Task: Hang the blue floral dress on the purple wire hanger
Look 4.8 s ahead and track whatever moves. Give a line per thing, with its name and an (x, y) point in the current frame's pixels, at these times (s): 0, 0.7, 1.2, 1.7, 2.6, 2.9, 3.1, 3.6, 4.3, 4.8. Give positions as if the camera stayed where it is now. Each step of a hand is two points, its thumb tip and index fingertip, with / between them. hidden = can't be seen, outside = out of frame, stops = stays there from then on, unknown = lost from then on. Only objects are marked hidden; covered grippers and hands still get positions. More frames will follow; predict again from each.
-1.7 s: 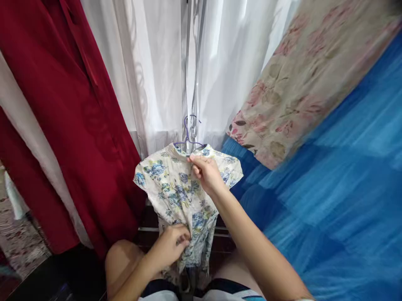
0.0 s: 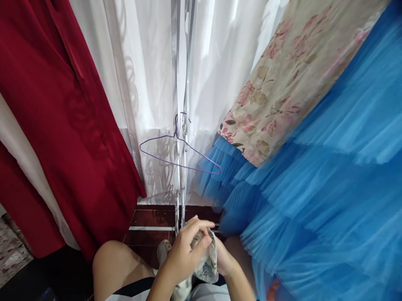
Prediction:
blue floral dress: (202, 261) (205, 208) (188, 196) (180, 188) (117, 228) (115, 224) (152, 214) (174, 202) (179, 202) (188, 195)
purple wire hanger: (179, 149) (179, 149) (179, 149) (179, 149) (130, 171) (158, 178) (184, 164) (186, 147) (190, 142) (190, 142)
left hand: (208, 235)/(214, 226) (174, 226)/(174, 228) (142, 190)/(145, 191) (146, 140)/(147, 132) unknown
right hand: (201, 230)/(193, 242) (214, 161)/(223, 166) (196, 151)/(193, 151) (202, 148)/(199, 146) (181, 228)/(171, 183) (190, 208)/(194, 173) (211, 196)/(211, 179) (219, 173)/(216, 148) (190, 217)/(195, 231) (192, 224)/(189, 241)

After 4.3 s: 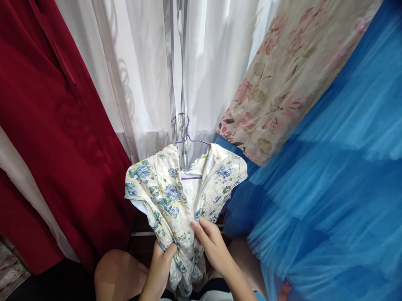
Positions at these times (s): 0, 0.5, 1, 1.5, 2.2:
blue floral dress: (182, 209) (192, 201) (185, 205) (190, 208) (206, 212)
left hand: (177, 243)/(172, 229) (191, 239)/(190, 233) (193, 240)/(197, 244) (188, 154)/(189, 158) (181, 188)/(182, 190)
right hand: (196, 225)/(202, 240) (198, 234)/(196, 252) (193, 152)/(190, 157) (191, 163)/(190, 172) (231, 208)/(230, 219)

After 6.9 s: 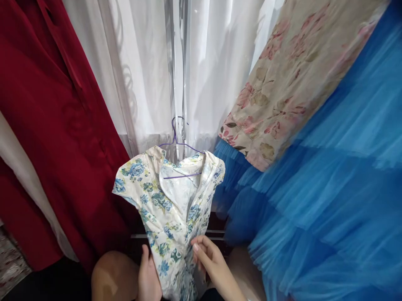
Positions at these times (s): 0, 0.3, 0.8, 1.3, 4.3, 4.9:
blue floral dress: (176, 213) (174, 211) (175, 204) (175, 205) (203, 223) (183, 204)
right hand: (194, 242)/(191, 245) (186, 223)/(193, 237) (186, 236)/(188, 250) (177, 180)/(178, 190) unknown

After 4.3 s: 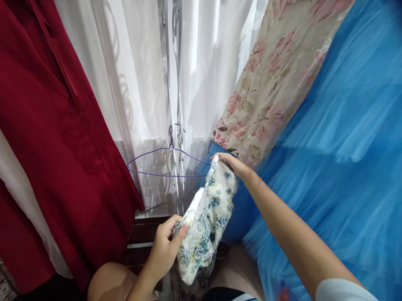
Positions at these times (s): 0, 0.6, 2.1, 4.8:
blue floral dress: (202, 222) (183, 206) (190, 199) (183, 211)
purple wire hanger: (172, 158) (172, 158) (172, 158) (196, 155)
left hand: (185, 228)/(183, 235) (133, 187)/(137, 187) (145, 198)/(146, 190) (138, 224)/(157, 215)

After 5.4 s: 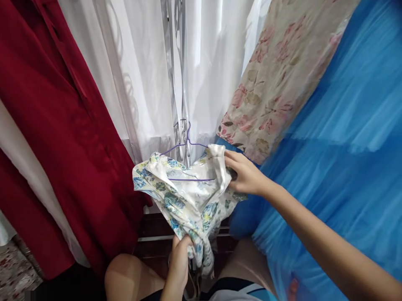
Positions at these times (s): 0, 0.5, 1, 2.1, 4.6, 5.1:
blue floral dress: (188, 205) (191, 207) (192, 208) (189, 201) hidden (195, 238)
purple wire hanger: (188, 155) (194, 148) stops
left hand: (189, 237)/(186, 227) (190, 240)/(190, 235) (182, 239)/(178, 233) (209, 254)/(210, 259) unknown
right hand: (222, 181)/(211, 160) (196, 227)/(196, 236) (201, 225)/(205, 239) (197, 154)/(194, 161) unknown

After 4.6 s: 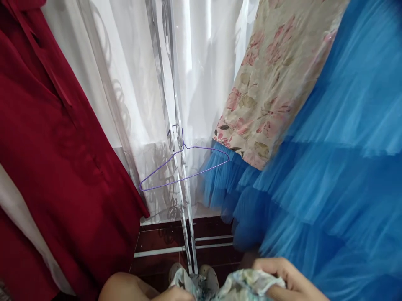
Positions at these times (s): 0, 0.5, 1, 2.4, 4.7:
blue floral dress: hidden (194, 260) (188, 231) (189, 218) (180, 223)

